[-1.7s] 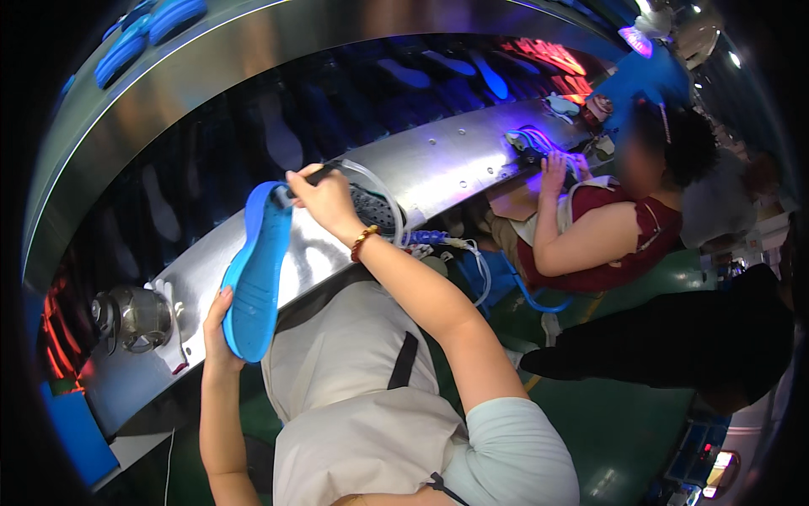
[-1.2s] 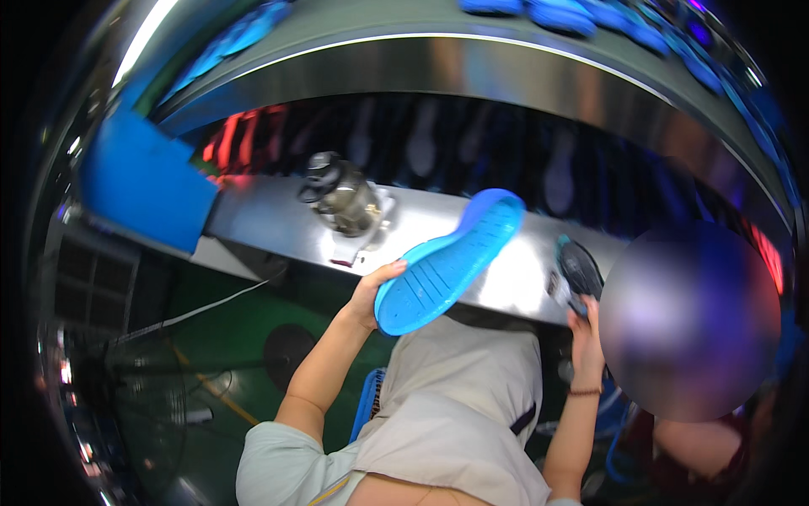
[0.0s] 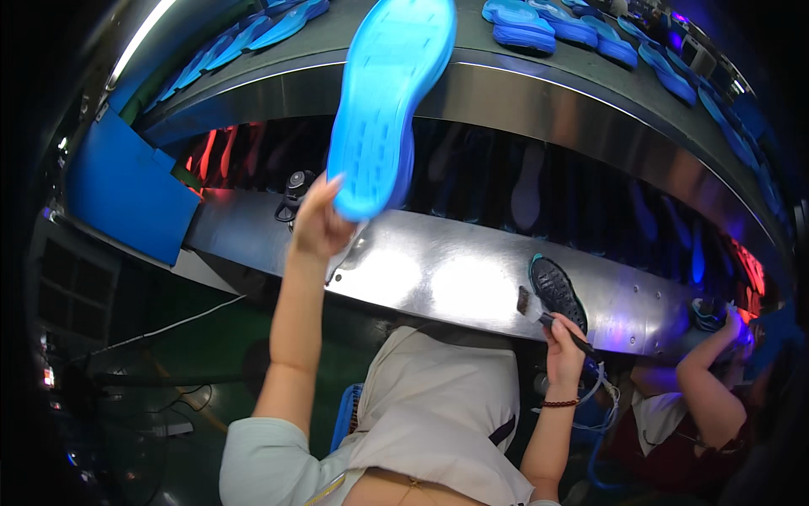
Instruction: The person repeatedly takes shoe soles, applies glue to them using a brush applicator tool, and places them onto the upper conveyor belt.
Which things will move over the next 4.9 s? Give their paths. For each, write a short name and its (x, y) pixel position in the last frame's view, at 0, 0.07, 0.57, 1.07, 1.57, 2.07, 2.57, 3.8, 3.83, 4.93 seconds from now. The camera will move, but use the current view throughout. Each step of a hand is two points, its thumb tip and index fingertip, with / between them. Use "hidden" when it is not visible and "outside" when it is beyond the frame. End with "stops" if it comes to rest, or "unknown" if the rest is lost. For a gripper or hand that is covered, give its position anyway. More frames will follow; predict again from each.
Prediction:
black glue brush with hose: (556, 325) (557, 323) (517, 264) (508, 321) (498, 344) (500, 350) (508, 341) (527, 333) (523, 350) (507, 334)
blue shoe sole: (383, 108) (382, 131) (461, 312) (448, 311) (457, 302) (423, 259) (432, 255) (464, 308) (458, 307) (453, 288)
left hand: (330, 143)/(367, 134) (321, 194)/(362, 179) (421, 281)/(483, 292) (409, 276)/(472, 291) (407, 266)/(479, 278) (363, 248)/(447, 239) (373, 236)/(456, 232) (421, 271)/(444, 287) (417, 269)/(440, 285) (401, 242)/(470, 245)
right hand: (555, 327)/(555, 316) (559, 326)/(558, 314) (508, 263)/(506, 256) (498, 322)/(497, 311) (488, 346)/(480, 333) (490, 364)/(486, 348) (505, 351)/(500, 336) (524, 343)/(519, 328) (522, 355)/(516, 340) (493, 345)/(492, 329)

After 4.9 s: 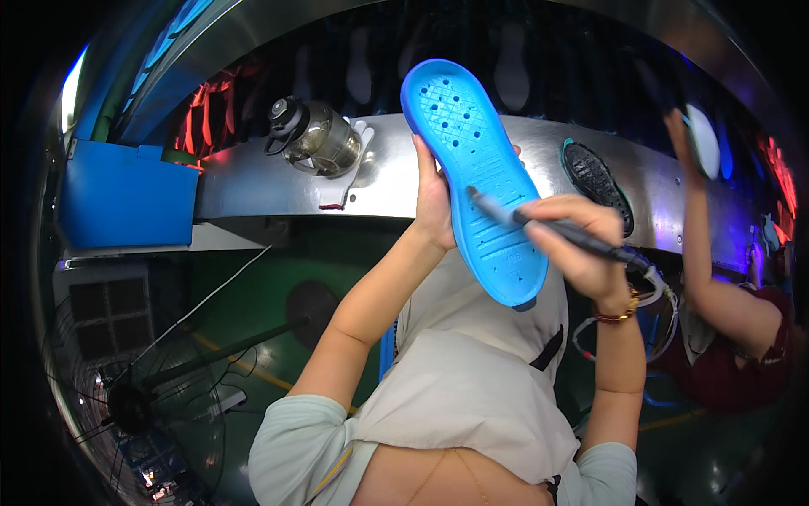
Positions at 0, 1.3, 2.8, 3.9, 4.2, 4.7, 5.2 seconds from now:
black glue brush with hose: (550, 226) (550, 269) (568, 239) (548, 230) (552, 234) (565, 207) (508, 211)
blue shoe sole: (478, 180) (503, 123) (526, 196) outside outside hidden hidden
blue shoe sole: hidden hidden hidden outside outside (455, 189) (488, 202)
left hand: (406, 137)/(489, 128) (427, 132)/(484, 119) (470, 173)/(501, 181) outside outside (420, 175)/(477, 172) (435, 180)/(495, 174)
right hand: (535, 242)/(531, 222) (543, 267)/(536, 249) (569, 243)/(559, 222) (546, 222)/(539, 219) (545, 238)/(546, 224) (567, 211)/(560, 195) (498, 211)/(497, 196)

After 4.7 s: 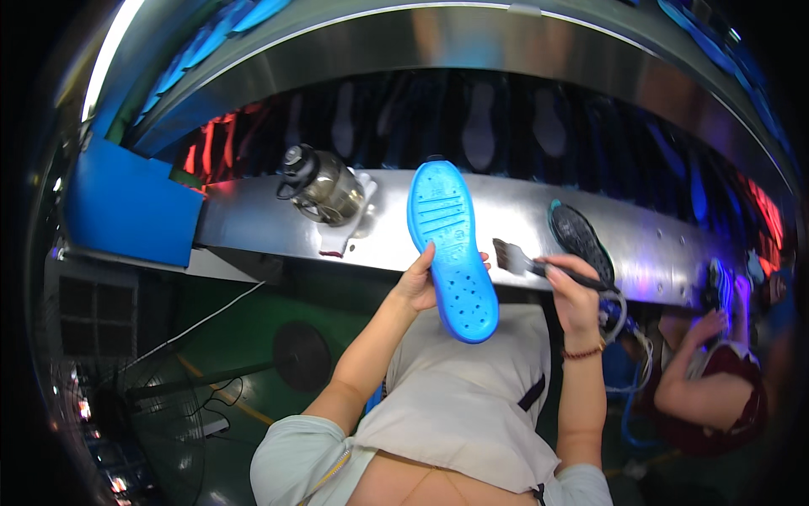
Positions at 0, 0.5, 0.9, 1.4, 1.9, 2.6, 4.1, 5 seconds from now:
black glue brush with hose: (550, 271) (498, 274) (539, 248) (542, 302) (544, 329) (531, 326) (540, 273) (524, 358)
blue shoe sole: (451, 250) (480, 263) (486, 276) (464, 243) (440, 213) (517, 211) (482, 260) (451, 232)
left hand: (422, 236)/(472, 236) (433, 240)/(488, 237) (434, 235)/(508, 248) (401, 221)/(486, 216) (370, 200)/(460, 181) (449, 234)/(498, 225) (434, 212)/(501, 220) (388, 199)/(467, 187)
right hand: (552, 274)/(546, 259) (489, 273)/(489, 260) (526, 257)/(523, 244) (523, 310)/(516, 293) (529, 332)/(525, 317) (522, 340)/(516, 320) (527, 278)/(524, 266) (515, 355)/(510, 341)

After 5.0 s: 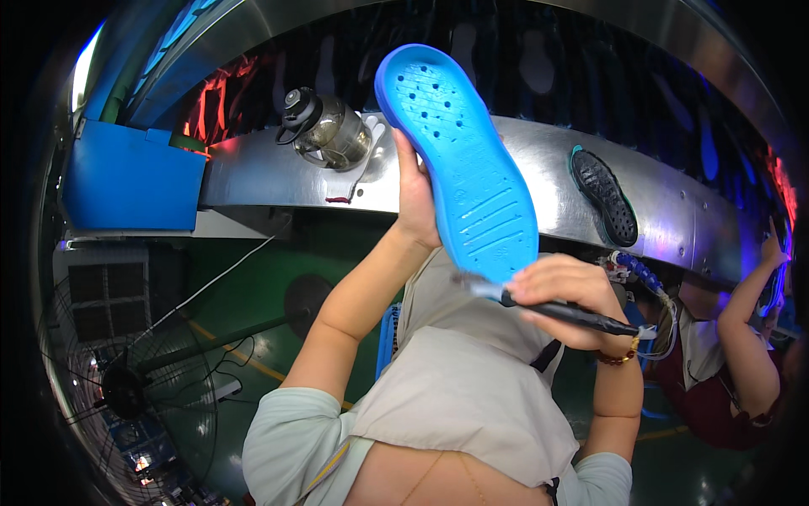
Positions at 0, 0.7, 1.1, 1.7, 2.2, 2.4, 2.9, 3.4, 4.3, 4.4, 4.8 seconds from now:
black glue brush with hose: (546, 307) (542, 277) (549, 261) (560, 286) (595, 238) (608, 240) (577, 198) (593, 242) (578, 242) (582, 243) (598, 232)
blue shoe sole: (463, 164) (514, 127) (513, 112) (531, 232) (508, 219) (501, 201) (512, 202) (387, 11) outside stops
left hand: (390, 130)/(480, 116) (447, 158)/(502, 147) (432, 127)/(495, 115) (516, 198)/(521, 215) (485, 192)/(492, 207) (469, 181)/(487, 192) (469, 176)/(505, 185) (268, 40)/(351, 6) outside outside outside
right hand: (536, 304)/(530, 287) (542, 279)/(541, 257) (540, 275)/(536, 256) (556, 288)/(545, 278) (586, 250)/(579, 232) (591, 255)/(581, 233) (573, 193)/(576, 181) (617, 242)/(598, 231) (592, 242)/(581, 235) (596, 244)/(584, 237) (600, 238)/(600, 222)

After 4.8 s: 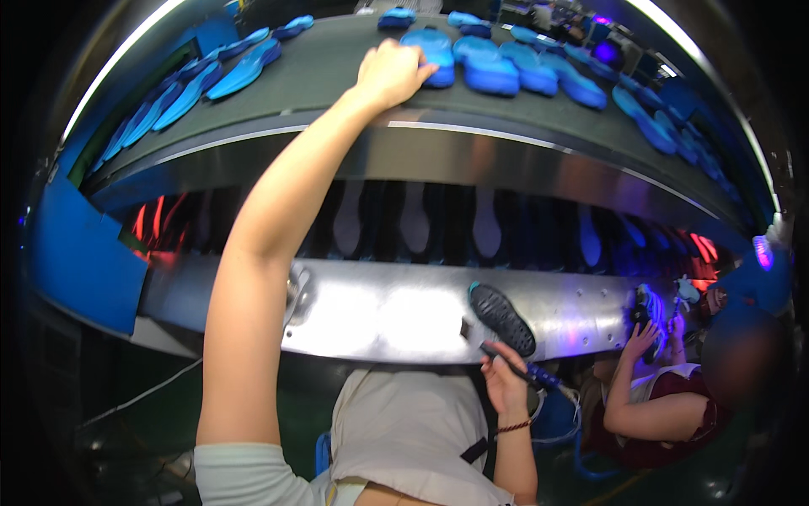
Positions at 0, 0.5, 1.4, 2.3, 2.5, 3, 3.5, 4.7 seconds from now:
black glue brush with hose: (496, 353) (522, 348) (435, 393) (442, 372) (450, 362) (464, 378) (443, 362) (476, 355)
blue shoe sole: (429, 56) (363, 235) (381, 341) (385, 326) (367, 314) (358, 300) (395, 276) (416, 349)
left hand: (435, 66)/(422, 63) (318, 289)/(360, 271) (343, 322)/(398, 320) (333, 318)/(402, 304) (313, 317)/(383, 291) (301, 300)/(375, 278) (349, 315)/(399, 295) (372, 329)/(397, 335)
right hand: (497, 357)/(496, 344) (526, 353)/(522, 337) (422, 392)/(419, 383) (437, 378)/(429, 365) (440, 376)/(432, 363) (450, 386)/(444, 373) (446, 368)/(439, 353) (470, 364)/(461, 352)

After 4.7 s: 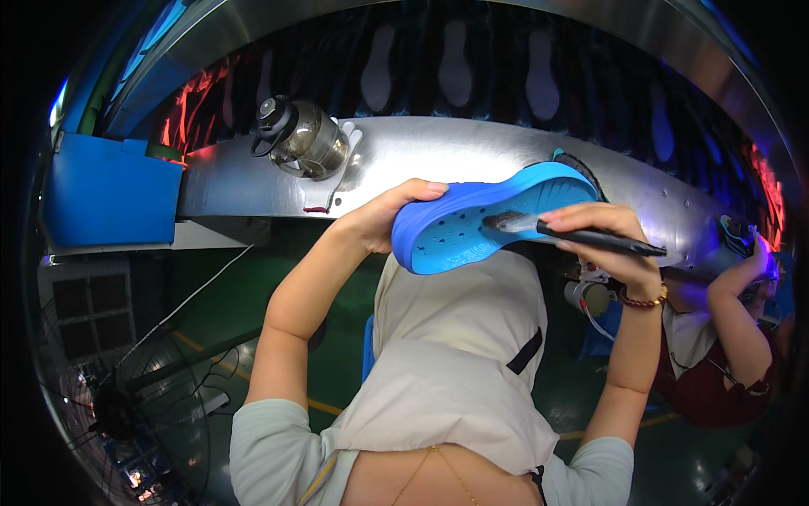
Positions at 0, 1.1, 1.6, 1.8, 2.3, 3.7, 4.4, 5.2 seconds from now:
black glue brush with hose: (571, 234) (528, 299) (521, 289) (541, 268) (544, 265) (542, 278) (555, 269) (512, 175)
blue shoe sole: (493, 218) (453, 192) (437, 175) (445, 177) (444, 177) (503, 145) (492, 233) (481, 184)
left hand: (439, 187)/(469, 199) (377, 148)/(466, 134) (362, 138)/(453, 124) (368, 135)/(459, 126) (417, 133)/(462, 135) (427, 122)/(485, 132) (470, 195)/(480, 223) (465, 166)/(489, 180)
right hand: (562, 246)/(555, 227) (511, 283)/(505, 263) (518, 294)/(510, 274) (540, 282)/(535, 264) (544, 267)/(537, 252) (515, 297)/(505, 275) (554, 275)/(539, 264) (489, 165)/(498, 191)

